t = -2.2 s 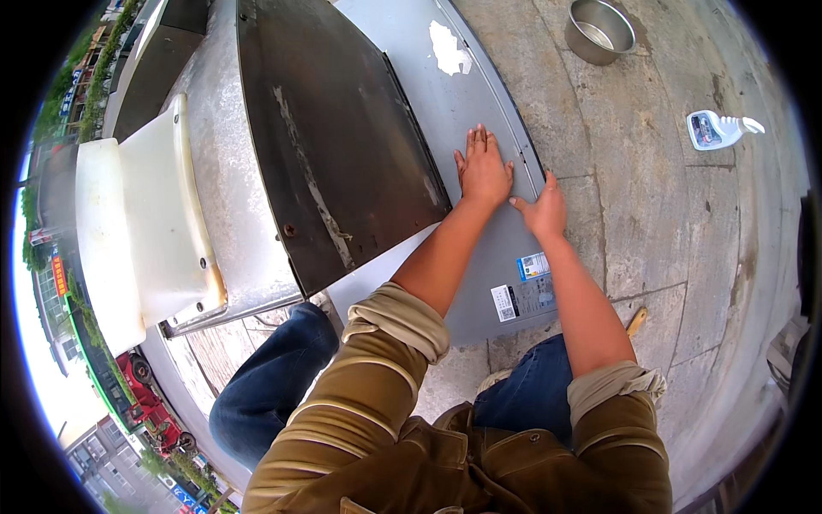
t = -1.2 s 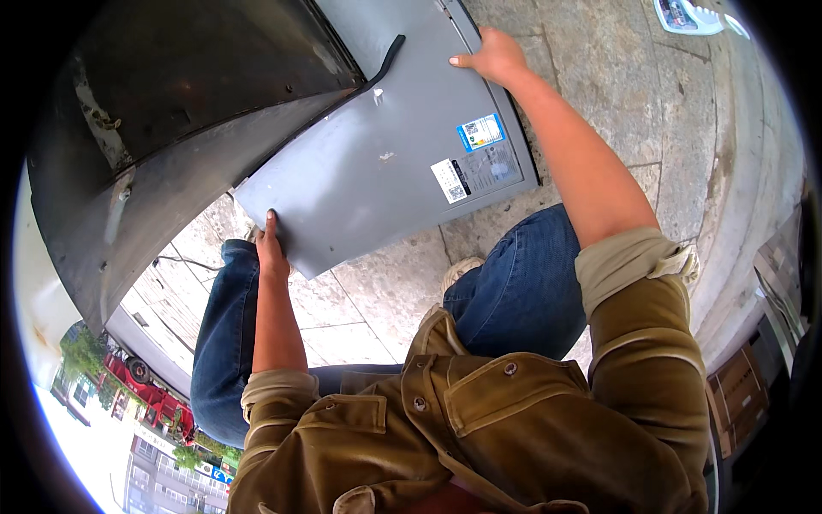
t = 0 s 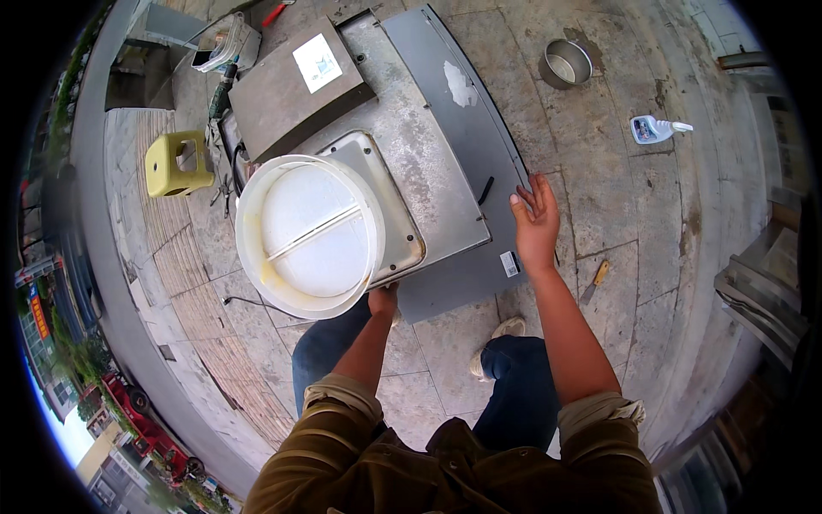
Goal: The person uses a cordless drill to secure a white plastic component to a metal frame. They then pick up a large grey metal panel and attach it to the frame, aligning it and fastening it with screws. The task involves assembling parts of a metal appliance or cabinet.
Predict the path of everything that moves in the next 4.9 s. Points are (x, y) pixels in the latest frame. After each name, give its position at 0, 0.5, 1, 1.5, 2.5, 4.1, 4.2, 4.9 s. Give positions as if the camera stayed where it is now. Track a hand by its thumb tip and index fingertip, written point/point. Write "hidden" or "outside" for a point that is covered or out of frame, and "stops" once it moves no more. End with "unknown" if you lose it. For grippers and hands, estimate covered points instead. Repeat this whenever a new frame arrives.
large grey metal panel: (478, 161) (504, 186) stops
left hand: (398, 283)/(384, 277) (372, 340)/(363, 320) (417, 367)/(407, 352) (543, 310)/(536, 293) (476, 149)/(456, 145) unknown
right hand: (514, 199)/(539, 175) (486, 349)/(512, 323) (567, 346)/(576, 321) (629, 314)/(632, 287) (596, 139)/(583, 134) (579, 133)/(569, 133) (578, 130)/(568, 130) (574, 131)/(562, 129)

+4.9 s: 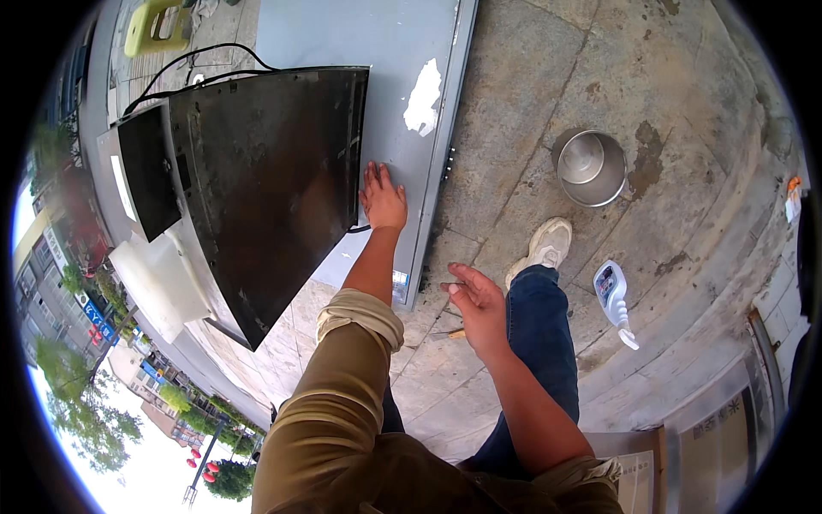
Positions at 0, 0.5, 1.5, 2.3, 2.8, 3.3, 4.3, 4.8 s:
large grey metal panel: (396, 116) (396, 116) (396, 116) (396, 116) (422, 60) (438, 81) (419, 61) (434, 55)
left hand: (398, 186)/(382, 165) (387, 260)/(370, 234) (388, 124)/(361, 118) outside outside outside (464, 26)/(428, 16) (448, 117)/(412, 115)
right hand: (452, 288)/(454, 267) (558, 297)/(567, 270) unknown

